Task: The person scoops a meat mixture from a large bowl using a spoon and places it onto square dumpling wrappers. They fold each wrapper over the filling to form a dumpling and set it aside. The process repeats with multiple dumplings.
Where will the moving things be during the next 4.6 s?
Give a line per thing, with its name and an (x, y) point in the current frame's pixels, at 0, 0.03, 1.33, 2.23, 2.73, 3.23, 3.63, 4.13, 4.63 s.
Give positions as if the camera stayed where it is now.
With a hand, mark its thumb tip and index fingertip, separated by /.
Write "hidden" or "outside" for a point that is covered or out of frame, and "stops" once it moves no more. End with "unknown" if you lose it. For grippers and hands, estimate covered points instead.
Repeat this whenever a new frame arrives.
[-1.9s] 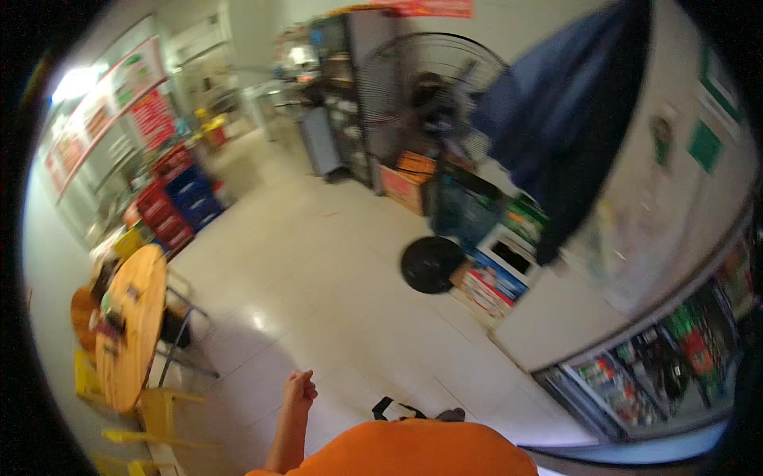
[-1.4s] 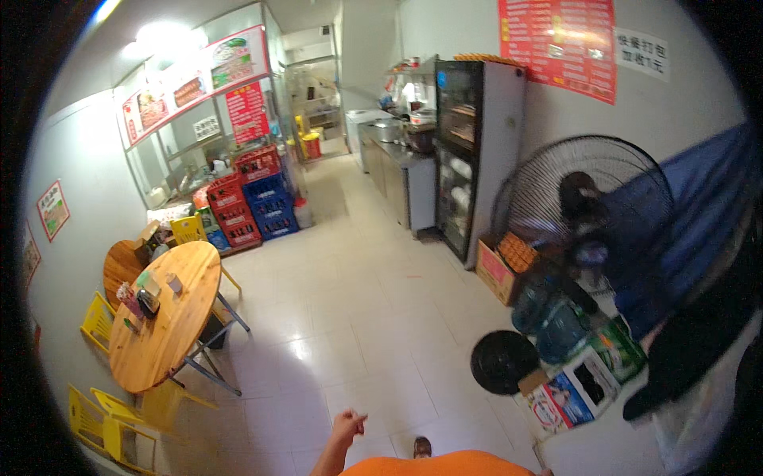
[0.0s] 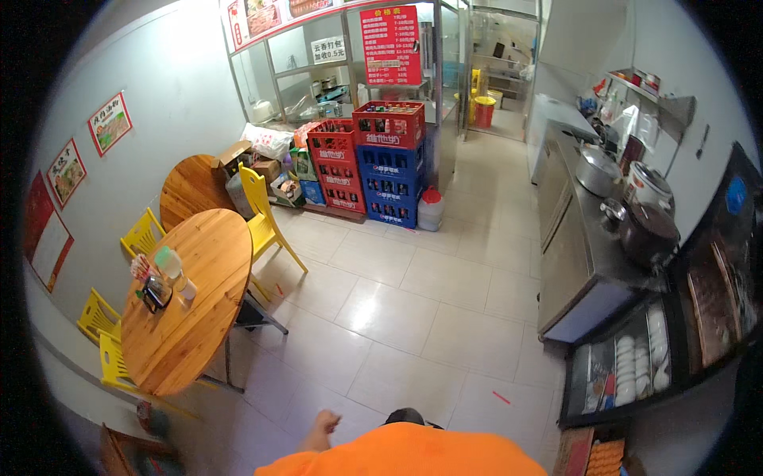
left hand: (344, 415)/(337, 424) (339, 417)/(334, 425) (447, 234)/(445, 238) (478, 155)/(476, 157) (466, 148)/(466, 149) (482, 119)/(482, 120) (481, 123)/(481, 125) (490, 98)/(490, 98) (498, 110)/(498, 110)
right hand: (509, 454)/(507, 452) (515, 438)/(513, 436) (542, 216)/(542, 217) (539, 188)/(541, 192) (517, 125)/(516, 127) (544, 104)/(543, 105) (549, 97)/(549, 98) (558, 106)/(561, 109) (562, 106)/(564, 107)

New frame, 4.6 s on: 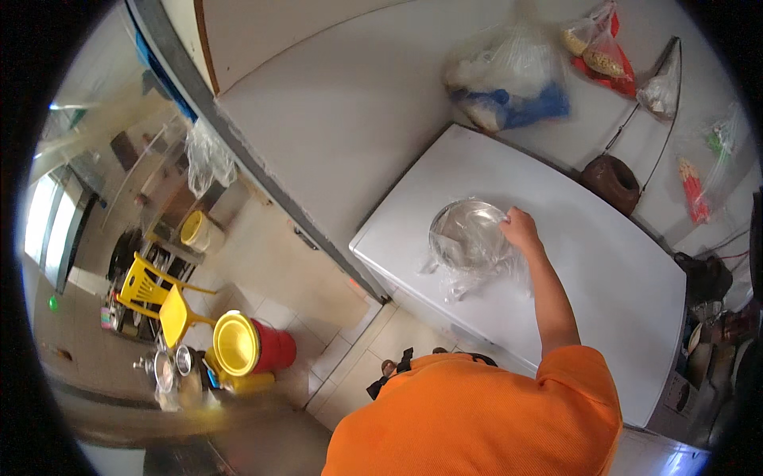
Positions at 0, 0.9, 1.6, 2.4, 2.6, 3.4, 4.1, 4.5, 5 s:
large metal plate in a plastic bag: (469, 237) (503, 249) (479, 259) (275, 327) (238, 340) (198, 305) (187, 253) (172, 255) (154, 299)
small metal plate in a plastic bag: (475, 232) (577, 305) (601, 282) hidden hidden hidden hidden hidden hidden
left hand: (354, 429)/(355, 429) (461, 258)/(463, 244) (445, 279)/(443, 273) (280, 360)/(283, 351) (250, 367)/(256, 361) (202, 322)/(205, 321) (183, 267)/(185, 271) (172, 269)/(174, 274) (166, 301)/(169, 307)
right hand: (505, 224)/(511, 220) (591, 336)/(593, 322) (487, 291)/(480, 290) (300, 322)/(293, 338) (262, 335)/(257, 351) (222, 274)/(227, 279) (198, 237)/(199, 235) (184, 240)/(183, 240) (157, 292)/(157, 297)

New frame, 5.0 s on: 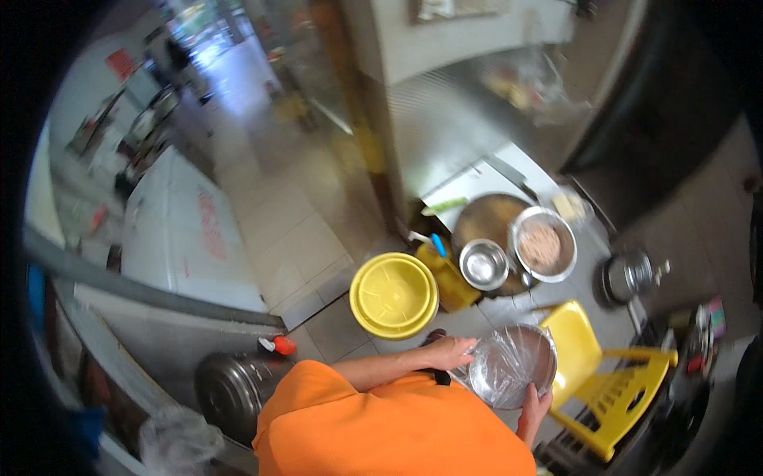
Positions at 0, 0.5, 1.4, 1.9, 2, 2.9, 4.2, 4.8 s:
large metal plate in a plastic bag: (511, 365) (531, 285) (463, 223) (469, 218) (467, 218) (460, 219) (473, 215) (473, 215)
square dumpling wrapper: hidden hidden hidden hidden hidden hidden (553, 201) (580, 231)
left hand: (473, 359)/(471, 349) (492, 283)/(483, 291) (442, 228)/(437, 233) (475, 233)/(473, 232) (478, 229)/(476, 227) (474, 230)/(473, 212) (551, 302)/(548, 304) (573, 291)/(572, 290)
right hand: (529, 386)/(538, 376) (552, 301)/(557, 287) (573, 256)/(569, 252) (586, 284)/(581, 280) (593, 288)/(588, 283) (577, 243)/(573, 240) (554, 211)/(555, 209) (598, 219)/(582, 215)

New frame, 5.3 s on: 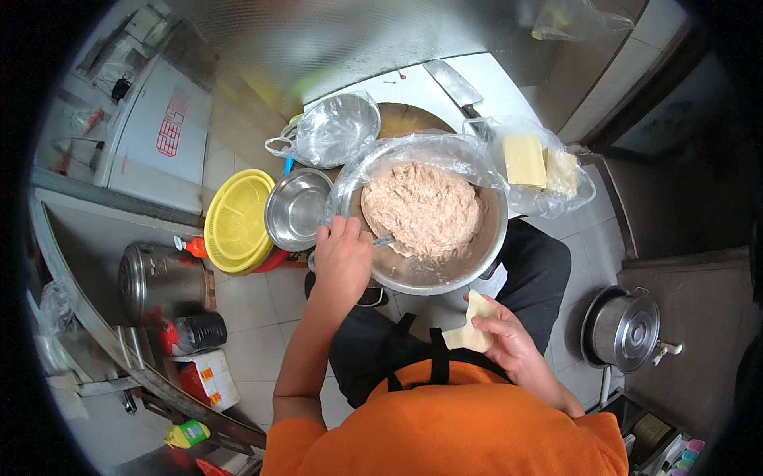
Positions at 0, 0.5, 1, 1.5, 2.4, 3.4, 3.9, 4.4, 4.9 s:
metal spoon: (377, 242) (371, 261) (347, 212) (389, 251) (435, 286) (411, 264) (435, 277) (438, 274) (416, 246)
square dumpling wrapper: (475, 324) (482, 316) (457, 320) (464, 327) (474, 285) (485, 278) (470, 273) (468, 267) (482, 275)
left hand: (366, 247)/(361, 243) (356, 280)/(350, 273) (332, 239)/(333, 228) (368, 274)/(374, 254) (413, 306)/(435, 283) (386, 290)/(402, 269) (410, 301)/(430, 277) (413, 297)/(423, 276) (394, 242)/(394, 241)
right hand: (473, 321)/(467, 296) (486, 318)/(479, 289) (476, 297)/(455, 299) (479, 303)/(457, 293) (496, 268)/(470, 260) (506, 265)/(485, 255) (492, 256)/(469, 246) (489, 253)/(468, 242) (508, 261)/(486, 251)

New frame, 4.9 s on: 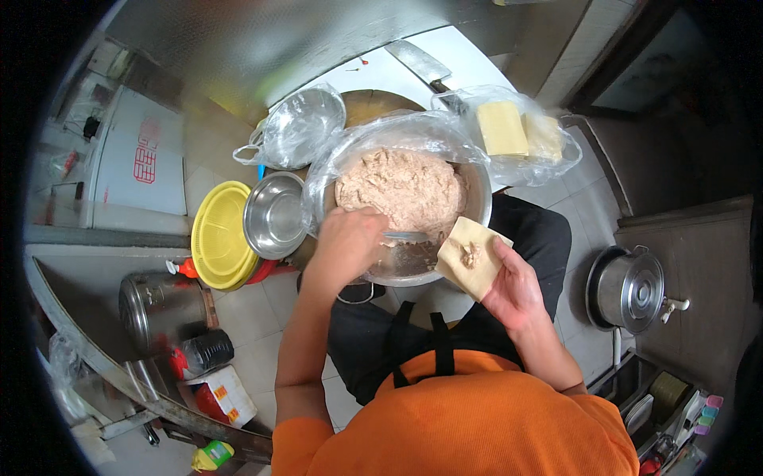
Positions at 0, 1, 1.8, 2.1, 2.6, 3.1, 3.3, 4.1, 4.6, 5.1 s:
metal spoon: (398, 236) (405, 236) (409, 237) (378, 229) (367, 256) (355, 290) (349, 306) (398, 336) (362, 306) (330, 278)
square dumpling wrapper: (472, 256) (477, 260) (469, 258) (488, 262) (463, 284) (448, 266) (449, 258) (464, 266) (450, 270) (473, 251)
left hand: (375, 235)/(375, 233) (385, 236)/(382, 236) (396, 246)/(388, 249) (363, 239)/(359, 237) (425, 290)/(446, 266) (396, 298)/(420, 268) (393, 299)/(424, 270) (419, 310)/(434, 285) (420, 313)/(430, 288) (315, 306)/(316, 291)
right hand: (497, 238)/(472, 230) (503, 242)/(478, 237) (496, 237)/(468, 234) (511, 238)/(486, 232) (498, 238)/(455, 265) (449, 266)/(439, 245) (454, 257)/(441, 259) (464, 271)/(452, 263) (461, 286)/(463, 235) (491, 256)/(487, 247)

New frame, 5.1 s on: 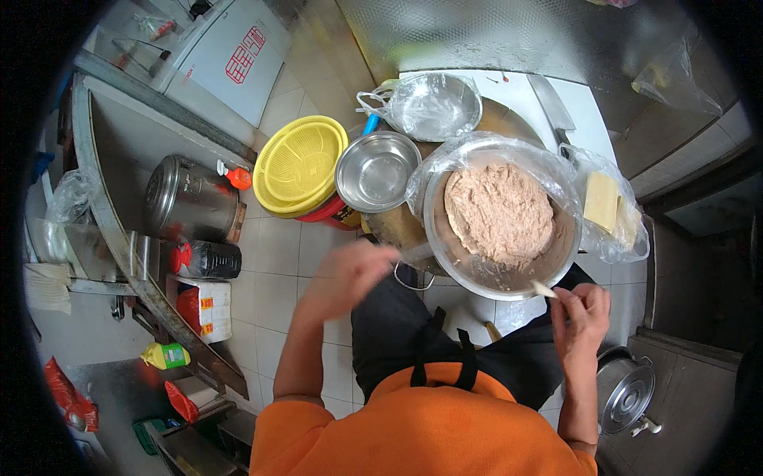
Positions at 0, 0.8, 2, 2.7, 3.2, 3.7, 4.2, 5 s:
metal spoon: (411, 253) (468, 279) (483, 286) (537, 262) (523, 265) (439, 123) hidden hidden
square dumpling wrapper: (545, 290) (513, 298) (538, 270) (567, 242) (505, 191) (445, 151) (410, 101) (444, 96)
left hand: (384, 272)/(391, 259) (440, 282)/(436, 272) (506, 278)/(503, 287) (526, 255)/(536, 239) (505, 270)/(516, 259) (430, 150)/(422, 145) (397, 91)/(396, 82) (424, 235)/(428, 227)
right hand: (556, 301)/(559, 293) (515, 290)/(505, 283) (544, 275)/(542, 257) (538, 249)/(541, 245) (521, 280)/(523, 269) (542, 300)/(550, 279) (570, 302)/(574, 293) (589, 214)/(594, 216)

